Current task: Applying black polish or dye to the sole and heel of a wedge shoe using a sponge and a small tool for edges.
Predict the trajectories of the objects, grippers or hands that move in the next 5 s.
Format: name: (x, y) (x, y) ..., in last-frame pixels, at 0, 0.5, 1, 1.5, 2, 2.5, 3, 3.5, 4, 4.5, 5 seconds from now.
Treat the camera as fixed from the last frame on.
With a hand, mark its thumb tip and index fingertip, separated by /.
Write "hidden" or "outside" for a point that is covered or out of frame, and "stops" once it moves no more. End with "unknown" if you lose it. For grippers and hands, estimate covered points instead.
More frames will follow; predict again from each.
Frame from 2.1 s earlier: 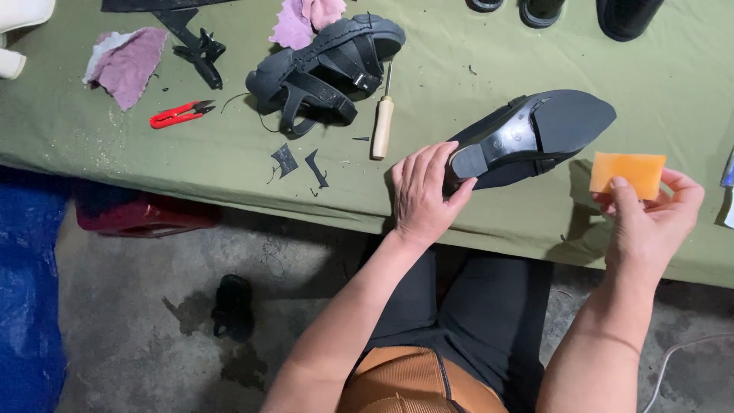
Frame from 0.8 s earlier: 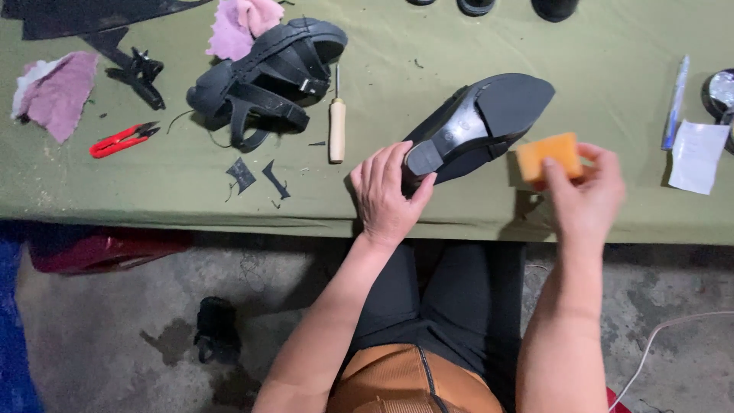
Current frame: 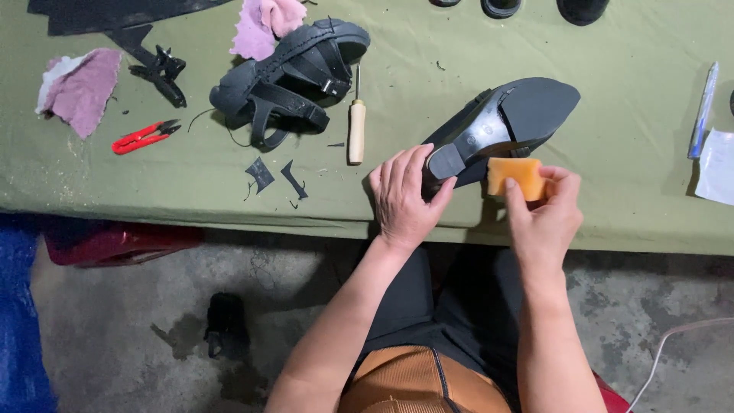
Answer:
orange sponge: (516, 178) (499, 182) (500, 183) (501, 185) (520, 178) (499, 187) (495, 201) (463, 221) (479, 205) (499, 203) (492, 204)
right hand: (513, 183)/(545, 174) (496, 190)/(524, 175) (498, 192)/(526, 170) (505, 191)/(533, 171) (520, 186)/(556, 160) (492, 195)/(521, 171) (494, 209)/(520, 181) (458, 229)/(473, 197) (475, 212)/(497, 184) (499, 208)/(520, 178) (492, 210)/(513, 180)

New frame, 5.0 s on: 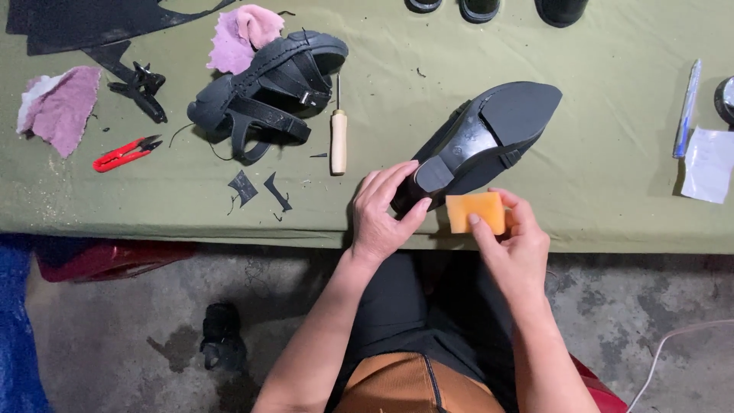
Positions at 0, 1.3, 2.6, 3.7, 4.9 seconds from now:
orange sponge: (475, 212) (485, 214) (588, 93) (596, 174) (550, 185)
wooden-handled awl: (338, 128) (338, 128) (442, 102) (367, 181) (372, 147)
left hand: (430, 197)/(415, 165) (431, 222)/(409, 173) (408, 121)/(428, 99) (362, 205)/(355, 184) (428, 216)/(393, 178)
right hand: (475, 218)/(495, 188) (488, 219)/(510, 189) (588, 94)/(628, 55) (600, 176)/(631, 154) (550, 188)/(578, 174)

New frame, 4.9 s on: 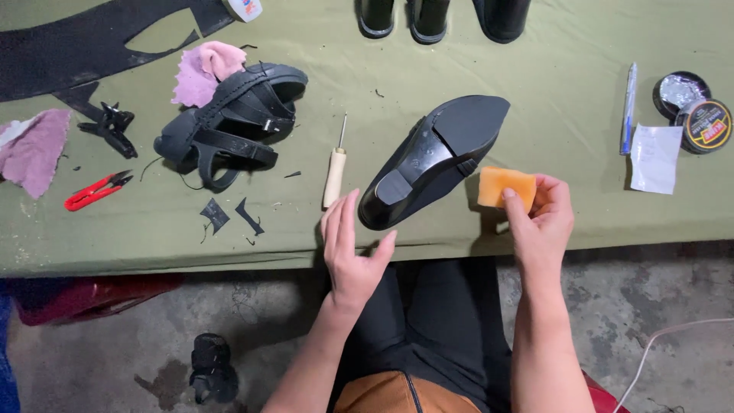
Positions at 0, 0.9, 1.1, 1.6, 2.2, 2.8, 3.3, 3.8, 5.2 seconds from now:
orange sponge: (507, 189) (502, 165) (524, 156) (516, 154) (516, 174) (458, 204) (437, 208) (451, 206) (533, 177)
left hand: (392, 228)/(353, 195) (395, 213)/(363, 186) (397, 215)/(365, 187) (395, 214)/(360, 189) (395, 213)/(368, 187) (394, 216)/(368, 188) (393, 218)/(369, 189) (393, 219)/(369, 190) (404, 207)/(385, 184)
right hand: (507, 192)/(531, 177) (498, 168)/(517, 150) (524, 159)/(546, 141) (516, 155)/(535, 141) (515, 171)/(538, 156) (455, 207)/(477, 186) (431, 222)/(448, 198) (440, 219)/(463, 190) (522, 181)/(551, 162)

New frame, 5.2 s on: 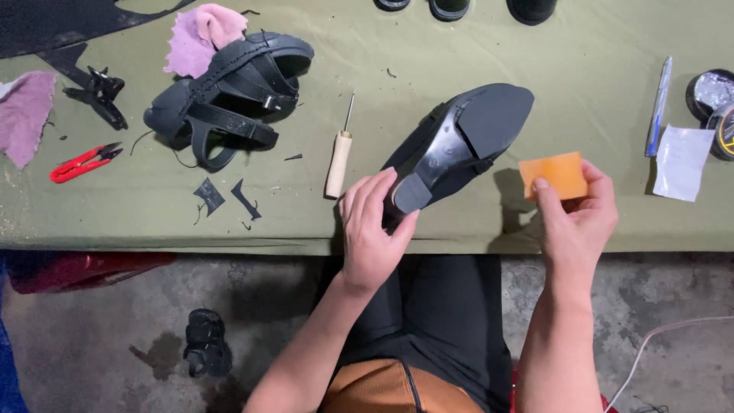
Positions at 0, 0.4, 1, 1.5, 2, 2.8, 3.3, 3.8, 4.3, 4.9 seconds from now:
orange sponge: (553, 177) (544, 175) (543, 177) (555, 179) (552, 143) (571, 166) (515, 104) (447, 107) (519, 74) (605, 110)
black pointed heeled shoe: (455, 148) (449, 149) (457, 156) (464, 160) (451, 148) (445, 157) (449, 169) (443, 177) (457, 170) (452, 163)
left hand: (411, 202)/(393, 177) (406, 203)/(385, 174) (417, 217)/(397, 187) (428, 221)/(418, 201) (409, 204)/(387, 165) (395, 206)/(382, 166) (393, 220)/(397, 194) (395, 221)/(396, 201) (396, 216)/(399, 201) (408, 215)/(390, 190)
right hand: (541, 180)/(573, 162) (536, 179)/(566, 159) (534, 180)/(565, 160) (546, 183)/(580, 163) (546, 146)/(584, 128) (563, 168)/(591, 149) (530, 122)/(514, 75) (488, 109)/(440, 99) (550, 84)/(509, 56) (609, 121)/(631, 89)

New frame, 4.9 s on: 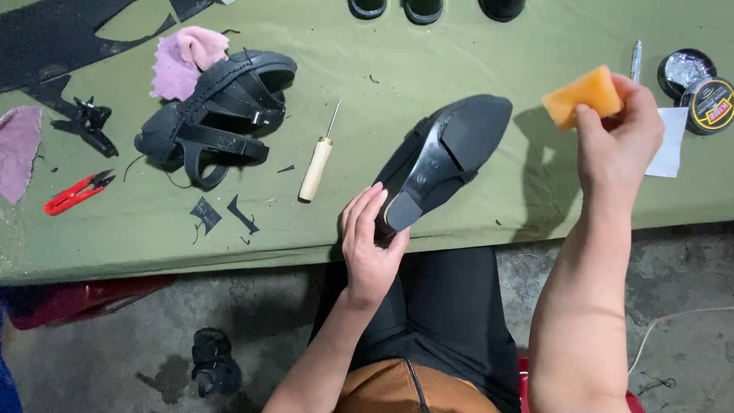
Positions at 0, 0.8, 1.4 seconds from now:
orange sponge: (581, 98) (501, 179) (498, 185)
left hand: (403, 215)/(383, 193) (381, 251)/(349, 213) (193, 159)/(158, 126)
right hand: (587, 108)/(604, 76) (507, 179)/(521, 164) (503, 186)/(517, 171)

